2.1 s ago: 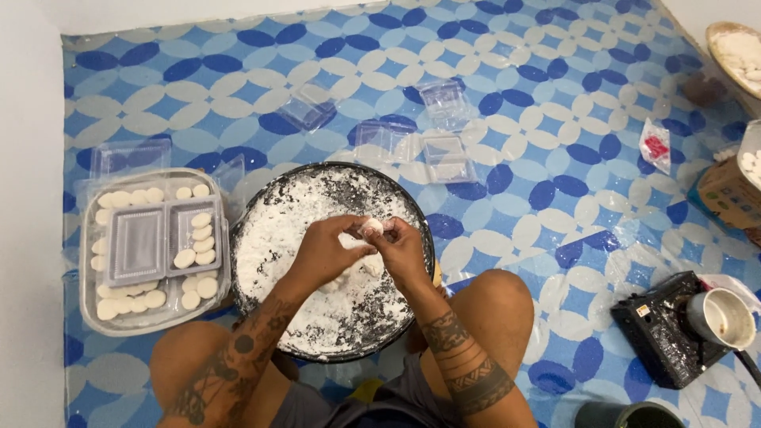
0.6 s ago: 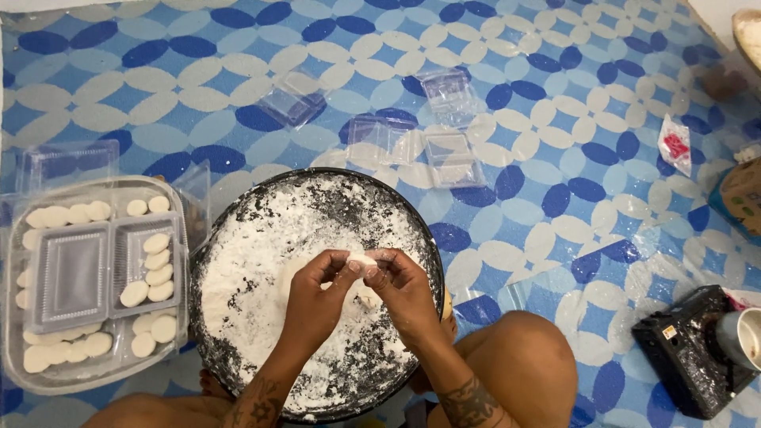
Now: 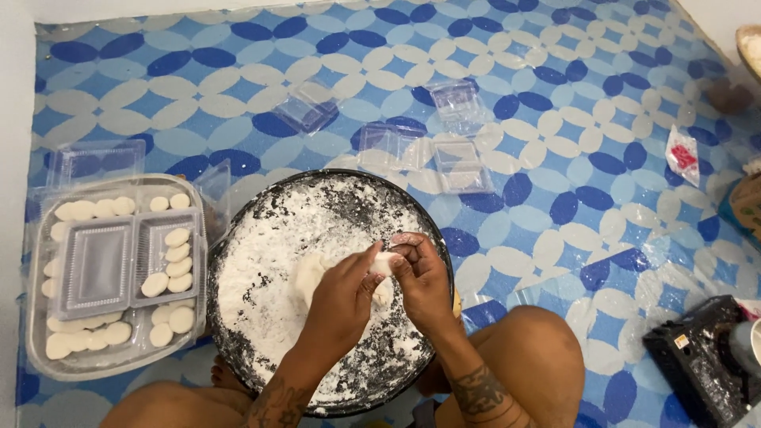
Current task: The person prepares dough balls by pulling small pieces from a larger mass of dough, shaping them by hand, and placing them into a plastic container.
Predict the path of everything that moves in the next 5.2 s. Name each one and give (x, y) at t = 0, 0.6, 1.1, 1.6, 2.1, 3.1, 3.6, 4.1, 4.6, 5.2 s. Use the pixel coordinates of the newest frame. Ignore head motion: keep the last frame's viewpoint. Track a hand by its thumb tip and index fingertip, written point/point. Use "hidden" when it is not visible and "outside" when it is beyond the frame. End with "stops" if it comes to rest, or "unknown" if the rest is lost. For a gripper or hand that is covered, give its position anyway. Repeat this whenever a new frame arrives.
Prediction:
small white dough piece: (384, 262) (375, 257) (368, 258) (385, 260) (376, 262) (375, 258) (375, 254) (371, 254) (362, 257) (364, 259)
left hand: (366, 284)/(378, 240) (367, 272)/(368, 247) (374, 267)/(364, 254) (385, 274)/(379, 260) (374, 272)/(369, 256) (379, 268)/(376, 243) (373, 272)/(370, 244) (373, 267)/(361, 243) (354, 262)/(347, 235) (367, 276)/(363, 248)
right hand: (391, 255)/(390, 244) (377, 260)/(372, 258) (381, 260)/(371, 253) (403, 248)/(393, 251) (372, 266)/(371, 253) (381, 262)/(379, 254) (383, 254)/(377, 248) (376, 255)/(374, 246) (369, 260)/(365, 244) (370, 261)/(373, 246)

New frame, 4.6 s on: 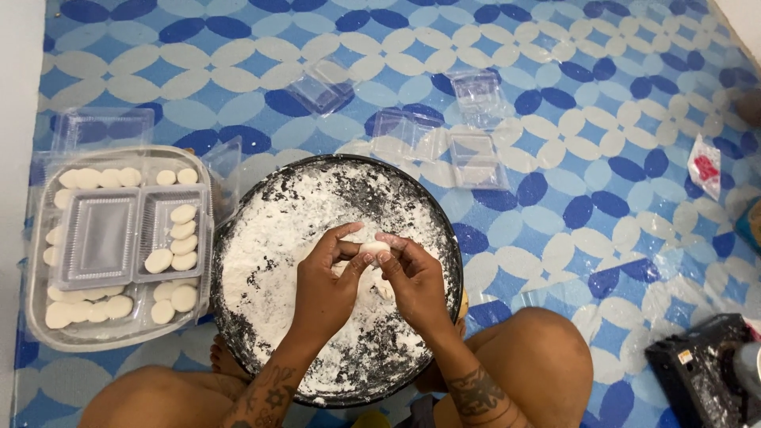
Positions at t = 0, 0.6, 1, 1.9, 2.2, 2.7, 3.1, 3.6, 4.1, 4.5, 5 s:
small white dough piece: (375, 251) (376, 252) (387, 253) (395, 262) (391, 262) stops
left hand: (367, 256)/(360, 226) (378, 271)/(376, 240) (392, 273)/(383, 231) (404, 286)/(395, 242) (392, 278)/(392, 256) (388, 278)/(392, 246) (391, 268)/(374, 233) (390, 273)/(380, 247) (384, 268)/(381, 245) (388, 267)/(383, 246) (380, 264)/(381, 246)
right hand: (382, 254)/(378, 236) (382, 255)/(385, 239) (390, 250)/(391, 229) (398, 262)/(401, 235) (397, 267)/(400, 235) (401, 262)/(396, 252) (400, 259)/(398, 249) (394, 261)/(389, 259) (390, 259)/(387, 260) (399, 256)/(397, 250) (394, 260)/(390, 249)

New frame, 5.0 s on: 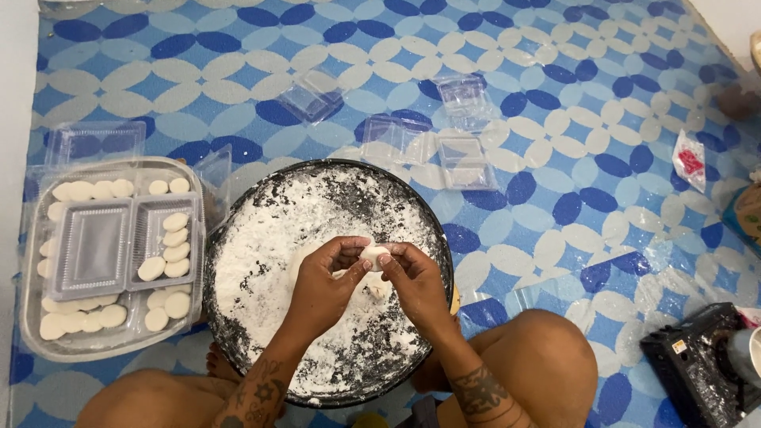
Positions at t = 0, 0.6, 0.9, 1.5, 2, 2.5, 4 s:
small white dough piece: (375, 258) (384, 258) (386, 255) (384, 261) (380, 261) (385, 271) (375, 269)
left hand: (366, 262)/(367, 244) (372, 263)/(370, 242) (386, 267)/(377, 246) (390, 283)/(383, 248) (375, 268)/(368, 244) (383, 280)/(376, 255) (380, 295)/(372, 245)
right hand: (380, 257)/(377, 247) (380, 269)/(389, 236) (383, 264)/(391, 238) (393, 256)/(385, 259) (408, 259)/(388, 260) (391, 270)/(396, 240) (376, 274)/(378, 256)

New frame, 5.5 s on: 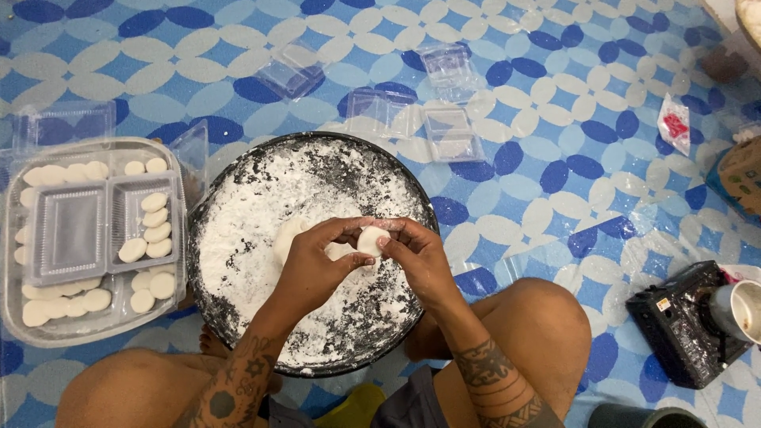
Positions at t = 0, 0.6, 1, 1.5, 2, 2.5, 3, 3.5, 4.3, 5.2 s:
left hand: (375, 259)/(370, 219) (379, 255)/(373, 220) (378, 255)/(371, 224) (374, 254)/(370, 217) (362, 234)/(363, 217) (359, 235)/(356, 213) (359, 228)/(364, 230) (362, 234)/(365, 236) (360, 241)/(360, 203) (363, 244)/(363, 217)
right hand: (379, 241)/(373, 223) (379, 244)/(376, 219) (367, 252)/(377, 219) (378, 235)/(377, 209) (377, 237)/(383, 212) (369, 239)/(368, 220) (371, 238)/(369, 210) (372, 235)/(371, 218) (378, 237)/(381, 207) (376, 240)/(368, 224)

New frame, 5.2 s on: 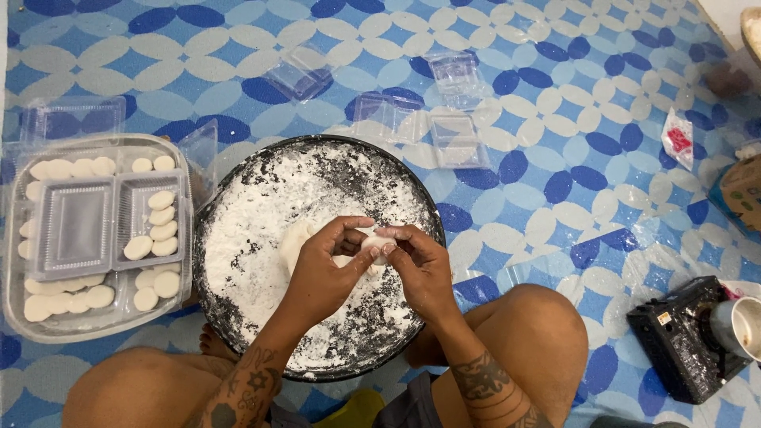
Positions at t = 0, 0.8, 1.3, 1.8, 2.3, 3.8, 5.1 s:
left hand: (374, 251)/(374, 224) (371, 239)/(373, 233) (370, 237)/(376, 232) (392, 267)/(384, 221) (385, 258)/(379, 223) (375, 235)/(368, 221) (370, 231)/(373, 233)
right hand: (386, 247)/(379, 230) (387, 244)/(391, 218) (380, 247)/(390, 212) (392, 239)/(407, 204) (384, 244)/(403, 206) (379, 249)/(387, 220) (379, 248)/(388, 211)

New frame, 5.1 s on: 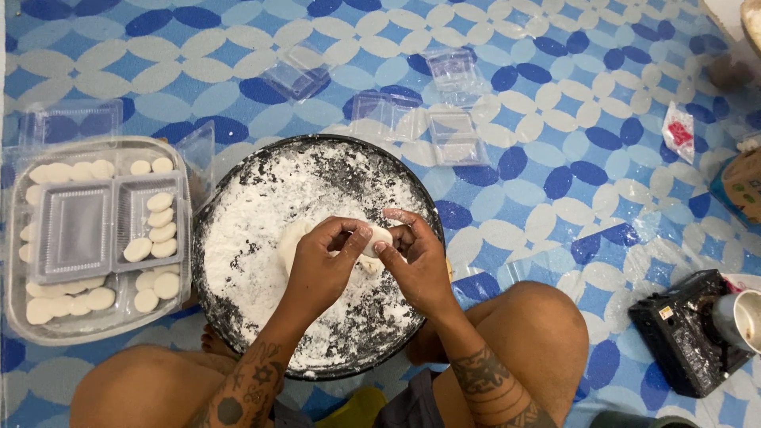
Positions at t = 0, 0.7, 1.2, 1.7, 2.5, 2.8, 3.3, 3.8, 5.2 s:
left hand: (367, 230)/(370, 232) (367, 233)/(373, 242) (378, 243)/(377, 239) (385, 262)/(383, 219) (382, 260)/(372, 224) (384, 257)/(373, 225) (380, 249)/(367, 220) (357, 225)/(362, 224) (363, 238)/(367, 241)
right hand: (376, 247)/(385, 210) (384, 242)/(393, 209) (390, 237)/(397, 211) (392, 236)/(398, 212) (385, 251)/(388, 223) (384, 249)/(387, 222) (390, 235)/(386, 222) (385, 234)/(382, 225) (377, 242)/(376, 222)

